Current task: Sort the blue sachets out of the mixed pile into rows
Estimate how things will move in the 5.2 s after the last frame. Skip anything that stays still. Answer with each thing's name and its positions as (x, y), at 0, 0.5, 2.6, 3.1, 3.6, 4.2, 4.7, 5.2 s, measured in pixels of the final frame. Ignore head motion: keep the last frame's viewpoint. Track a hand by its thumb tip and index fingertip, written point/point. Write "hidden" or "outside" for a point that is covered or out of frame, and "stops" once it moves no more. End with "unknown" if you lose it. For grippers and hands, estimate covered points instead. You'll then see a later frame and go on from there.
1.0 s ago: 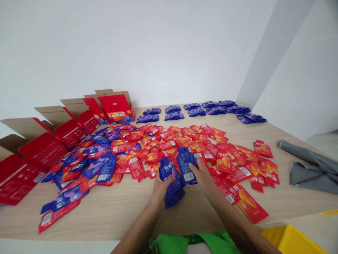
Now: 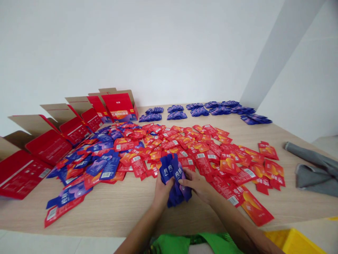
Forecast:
stack of blue sachets: (174, 180) (180, 187) (174, 189) (174, 188) (174, 187) (188, 178) (214, 120) (233, 118)
left hand: (176, 176)/(168, 168) (180, 197)/(176, 176) unknown
right hand: (179, 180)/(176, 169) (185, 193)/(184, 173) (175, 206)/(176, 178) unknown

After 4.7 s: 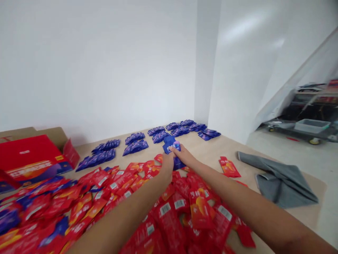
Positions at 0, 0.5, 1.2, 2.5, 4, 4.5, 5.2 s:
stack of blue sachets: (173, 150) (192, 139) (190, 138) stops
single blue sachet: hidden hidden hidden hidden (178, 143) (176, 138) (198, 132)
right hand: (170, 147)/(172, 146) (186, 137)/(188, 139) (188, 139)/(191, 131) (194, 137)/(195, 136) (197, 139)/(197, 136) (198, 138)/(196, 136) (198, 130)/(198, 133)

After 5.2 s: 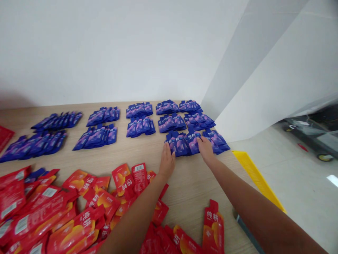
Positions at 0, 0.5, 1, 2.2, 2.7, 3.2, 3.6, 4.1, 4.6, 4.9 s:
left hand: (173, 152)/(168, 142) (178, 155)/(172, 144) (176, 155)/(170, 143) (171, 155)/(166, 143) (170, 154)/(166, 143) (173, 156)/(170, 143) (174, 155)/(175, 145) (179, 157)/(177, 145) (183, 155)/(179, 143) (183, 156)/(179, 143)
right hand: (197, 138)/(195, 142) (192, 139)/(189, 141) (195, 150)/(193, 147) (176, 154)/(177, 151) (178, 147)/(177, 152) unknown

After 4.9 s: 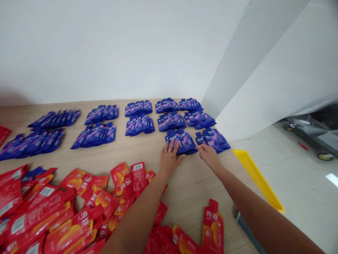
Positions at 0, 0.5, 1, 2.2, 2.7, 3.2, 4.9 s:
pile of red sachets: (78, 213) (78, 213) (78, 213) (78, 213) (100, 246) outside (122, 201)
left hand: (183, 155)/(179, 142) (182, 155)/(179, 142) (182, 154)/(178, 141) outside outside outside unknown

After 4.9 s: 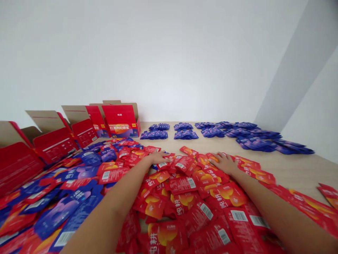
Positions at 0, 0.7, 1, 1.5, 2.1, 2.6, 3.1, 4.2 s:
pile of red sachets: (198, 194) (209, 219) (192, 207) (183, 201) (177, 197) (170, 209) (183, 214) (221, 215)
small bunch of blue sachets: hidden hidden hidden (141, 189) (141, 189) (141, 189) (141, 189) (169, 194)
right hand: (210, 159)/(212, 153) (206, 188)/(200, 176) (185, 157)/(185, 152) (194, 167)/(192, 165) (146, 172)/(149, 163) (137, 179)/(141, 170) (161, 180)/(157, 174) (187, 202)/(180, 195)

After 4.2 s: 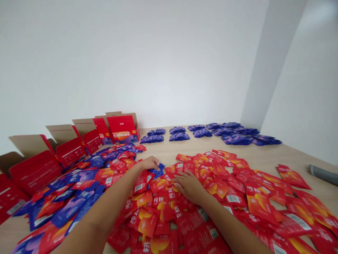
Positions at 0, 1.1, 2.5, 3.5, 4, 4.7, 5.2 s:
pile of red sachets: (203, 194) (194, 210) stops
small bunch of blue sachets: (158, 170) (191, 182) (199, 187) (188, 187) (186, 187) (189, 187) (193, 192)
blue sachet with barcode: hidden hidden hidden hidden hidden (135, 177) (184, 190)
left hand: (162, 172)/(158, 170) (151, 174)/(151, 173) (181, 162)/(178, 169) (135, 181)/(129, 175) (136, 178)/(141, 171) (129, 175)/(140, 173) (182, 170)/(187, 169)
right hand: (175, 184)/(171, 182) (193, 172)/(193, 175) (191, 175)/(189, 174) (187, 181)/(185, 179) (188, 181)/(185, 179) (186, 182)/(184, 181) (188, 176)/(183, 177)

